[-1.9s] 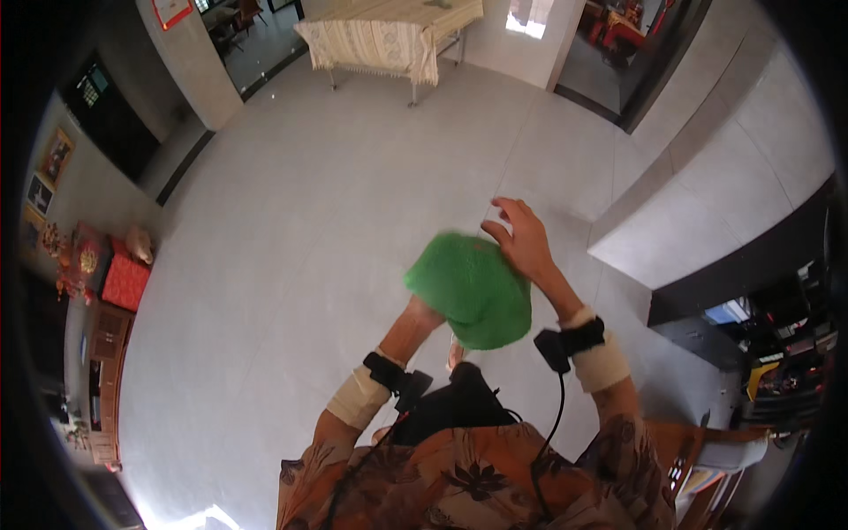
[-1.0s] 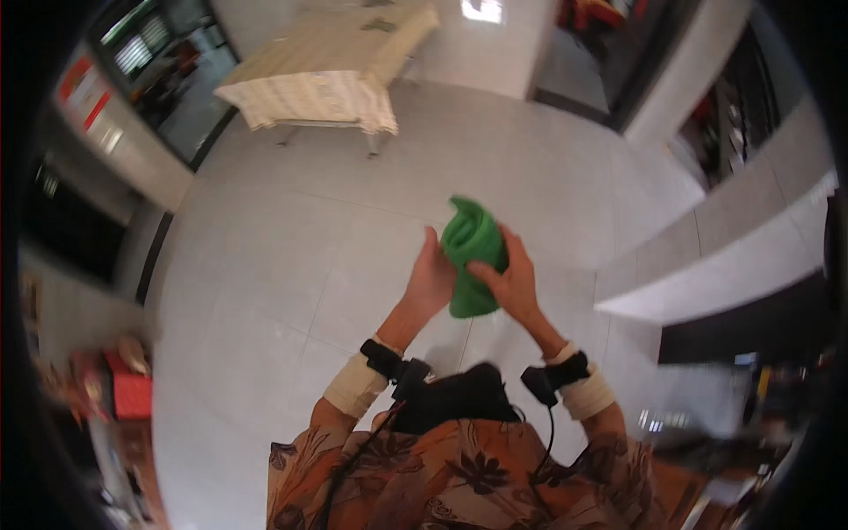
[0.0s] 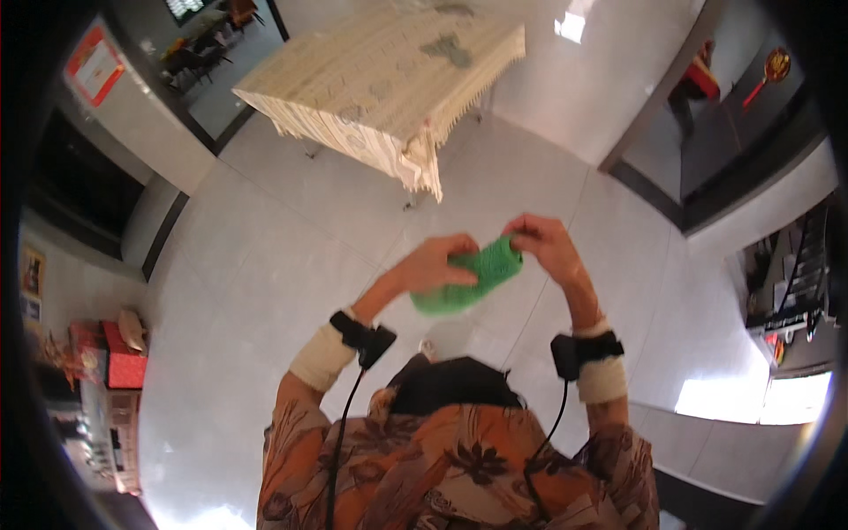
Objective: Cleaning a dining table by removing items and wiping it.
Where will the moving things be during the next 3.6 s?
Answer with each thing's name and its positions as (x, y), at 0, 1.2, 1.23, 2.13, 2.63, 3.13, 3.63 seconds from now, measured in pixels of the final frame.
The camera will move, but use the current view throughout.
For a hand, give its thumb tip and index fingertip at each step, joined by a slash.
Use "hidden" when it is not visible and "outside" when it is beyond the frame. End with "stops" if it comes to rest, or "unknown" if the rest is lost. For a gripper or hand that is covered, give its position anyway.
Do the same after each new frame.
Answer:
green cloth: (474, 274) (399, 89) (398, 88) (396, 84) (405, 91) (412, 73) hidden
left hand: (471, 278)/(472, 253) (373, 130)/(364, 125) (375, 130)/(365, 126) (383, 138)/(385, 124) (381, 115)/(378, 104) (521, 116)/(524, 112) (603, 126)/(602, 129)
right hand: (511, 241)/(504, 233) (440, 110)/(430, 101) (434, 107)/(425, 99) (437, 122)/(422, 109) (458, 99)/(452, 89) (557, 170)/(558, 167) (626, 169)/(625, 169)

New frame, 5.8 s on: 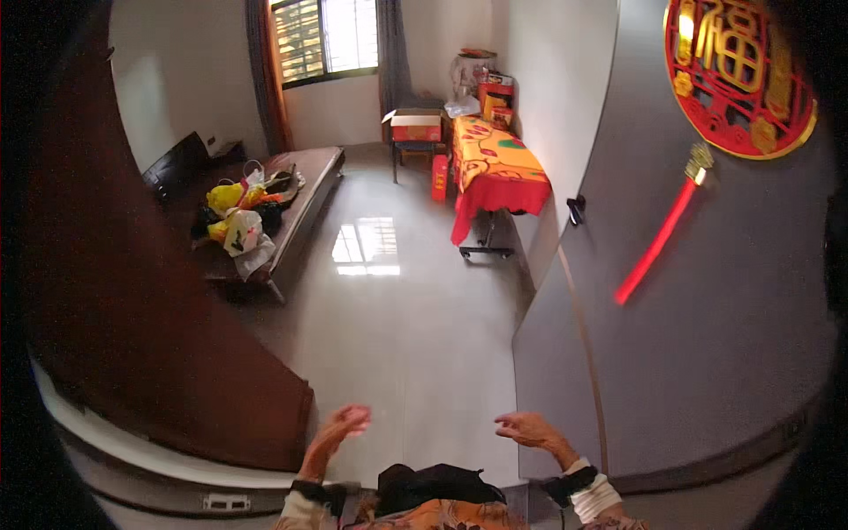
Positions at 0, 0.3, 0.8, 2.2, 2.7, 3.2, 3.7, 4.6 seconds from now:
left hand: (363, 413)/(368, 410) (328, 363)/(332, 366) (418, 230)/(421, 235) (428, 137)/(430, 142) (462, 126)/(464, 133) (472, 124)/(473, 130) (476, 118)/(477, 124) (477, 122)/(485, 125)
right hand: (496, 432)/(497, 421) (441, 361)/(440, 354) (478, 270)/(480, 272) (466, 143)/(468, 146) (479, 131)/(480, 135) (509, 118)/(512, 127) (514, 125)/(516, 129) (503, 128)/(507, 130)

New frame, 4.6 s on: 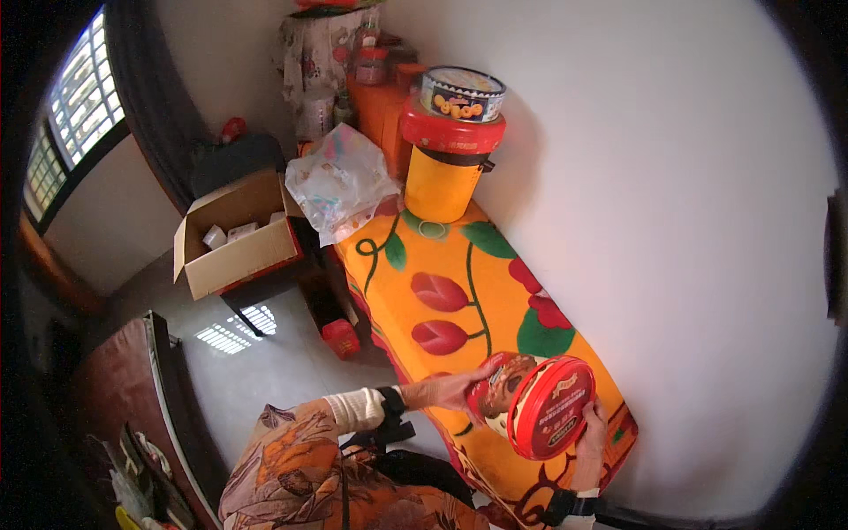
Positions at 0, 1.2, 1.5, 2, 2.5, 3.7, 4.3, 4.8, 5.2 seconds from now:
red McVitie's biscuit tub: (537, 401) (510, 427) (540, 493) outside outside hidden hidden hidden hidden
left hand: (487, 380)/(506, 368) (477, 363)/(506, 382) (528, 424)/(547, 445) outside outside unknown
right hand: (584, 400)/(583, 386) (582, 443)/(582, 438) (582, 522)/(599, 504) outside outside unknown

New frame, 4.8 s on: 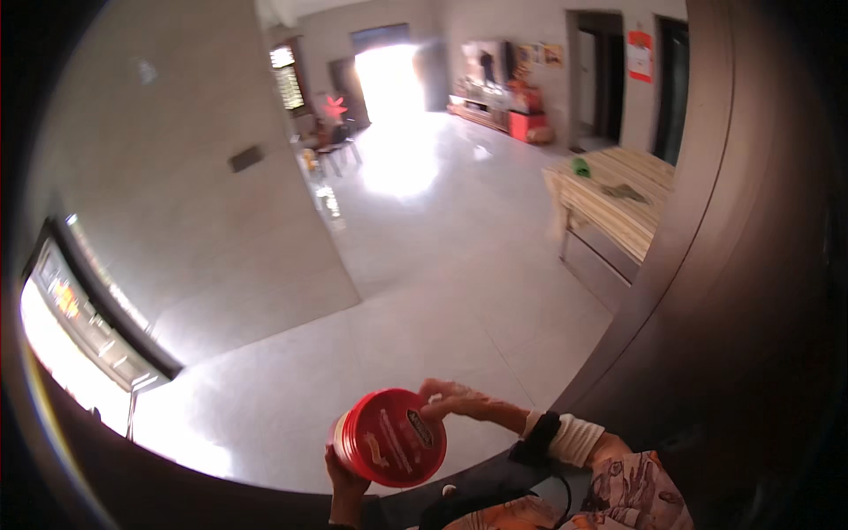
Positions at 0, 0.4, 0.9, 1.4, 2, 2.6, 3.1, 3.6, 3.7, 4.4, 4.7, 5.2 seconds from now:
red McVitie's biscuit tub: (392, 437) (429, 404) (375, 348) (440, 249) (437, 222) (532, 211) (595, 235) (587, 243) (589, 244) (610, 273) hidden hidden
oval metal tray: hidden (734, 262) (734, 262) (734, 262) (734, 262) (734, 262) (734, 262) (734, 262) (734, 262) (734, 262) (701, 309) (723, 288)
left hand: (326, 440)/(352, 420) (364, 393)/(393, 381) (329, 342)/(351, 338) (400, 243)/(419, 244) (402, 221)/(419, 224) (501, 203)/(516, 204) (566, 225)/(582, 235) (566, 220)/(579, 234) (571, 221)/(584, 236) (590, 250)/(601, 264) unknown
right hand: (423, 404)/(421, 398) (462, 389)/(466, 384) (405, 327)/(409, 324) (464, 238)/(462, 239) (457, 209)/(455, 209) (564, 197)/(562, 205) (628, 228)/(625, 231) (641, 280)/(638, 285) (646, 294)/(644, 301) (692, 331)/(700, 345) (694, 338)/(706, 353) (732, 296)/(739, 305)

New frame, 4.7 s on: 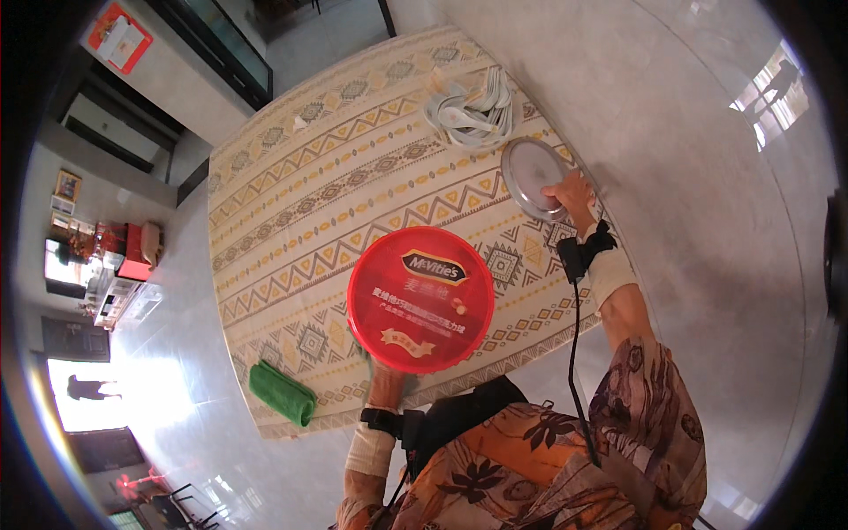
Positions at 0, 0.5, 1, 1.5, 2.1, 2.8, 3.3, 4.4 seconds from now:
red McVitie's biscuit tub: hidden hidden hidden (298, 492) (302, 511) (275, 492) (267, 517) outside
oval metal tray: (537, 178) (548, 168) (191, 526) (211, 507) (264, 489) (224, 429) (239, 515) outside
right hand: (546, 191)/(570, 181) (591, 143)/(600, 135) (252, 429)/(245, 440) (227, 438)/(223, 444) (271, 435)/(269, 440) (222, 395)/(217, 394) (219, 501)/(218, 499) (218, 526)/(222, 523)

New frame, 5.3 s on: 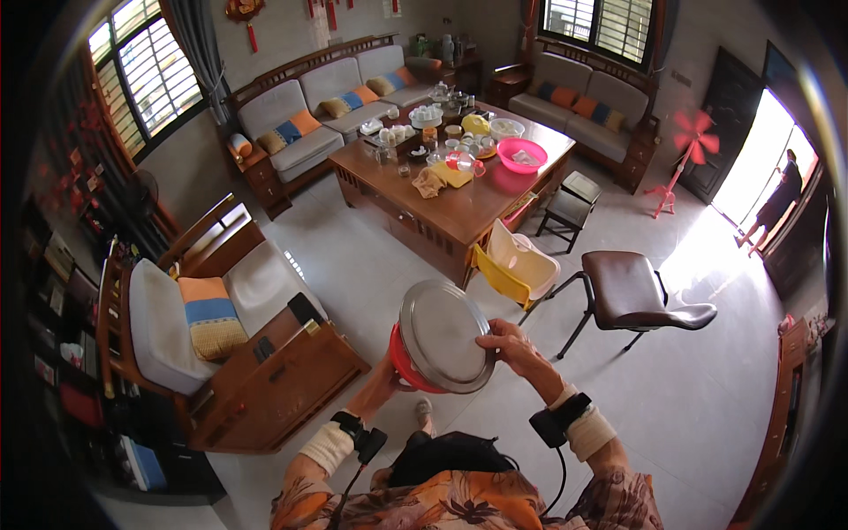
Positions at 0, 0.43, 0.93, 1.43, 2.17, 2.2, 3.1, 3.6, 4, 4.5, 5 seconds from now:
red McVitie's biscuit tub: (408, 363) (433, 261) (440, 203) (436, 199) (452, 200) (450, 199) (456, 188) stops
oval metal tray: (447, 335) (467, 233) (467, 179) (457, 170) (468, 171) stops
left hand: (396, 339)/(412, 335) (435, 237)/(447, 248) (449, 191)/(453, 191) (435, 191)/(444, 196) (448, 198)/(456, 203) (445, 198)/(453, 203) (517, 242)/(518, 249) (578, 283)/(575, 289) (654, 317)/(650, 322) (698, 313)/(695, 318) (709, 317)/(707, 322)
right hand: (480, 335)/(478, 327) (493, 246)/(493, 246) (484, 188)/(485, 191) (472, 179)/(473, 181) (478, 179)/(484, 184) (480, 179)/(487, 183) (579, 328)/(577, 333) (577, 385)/(574, 388) (605, 451)/(601, 453) (671, 436)/(667, 438) (706, 447)/(702, 447)

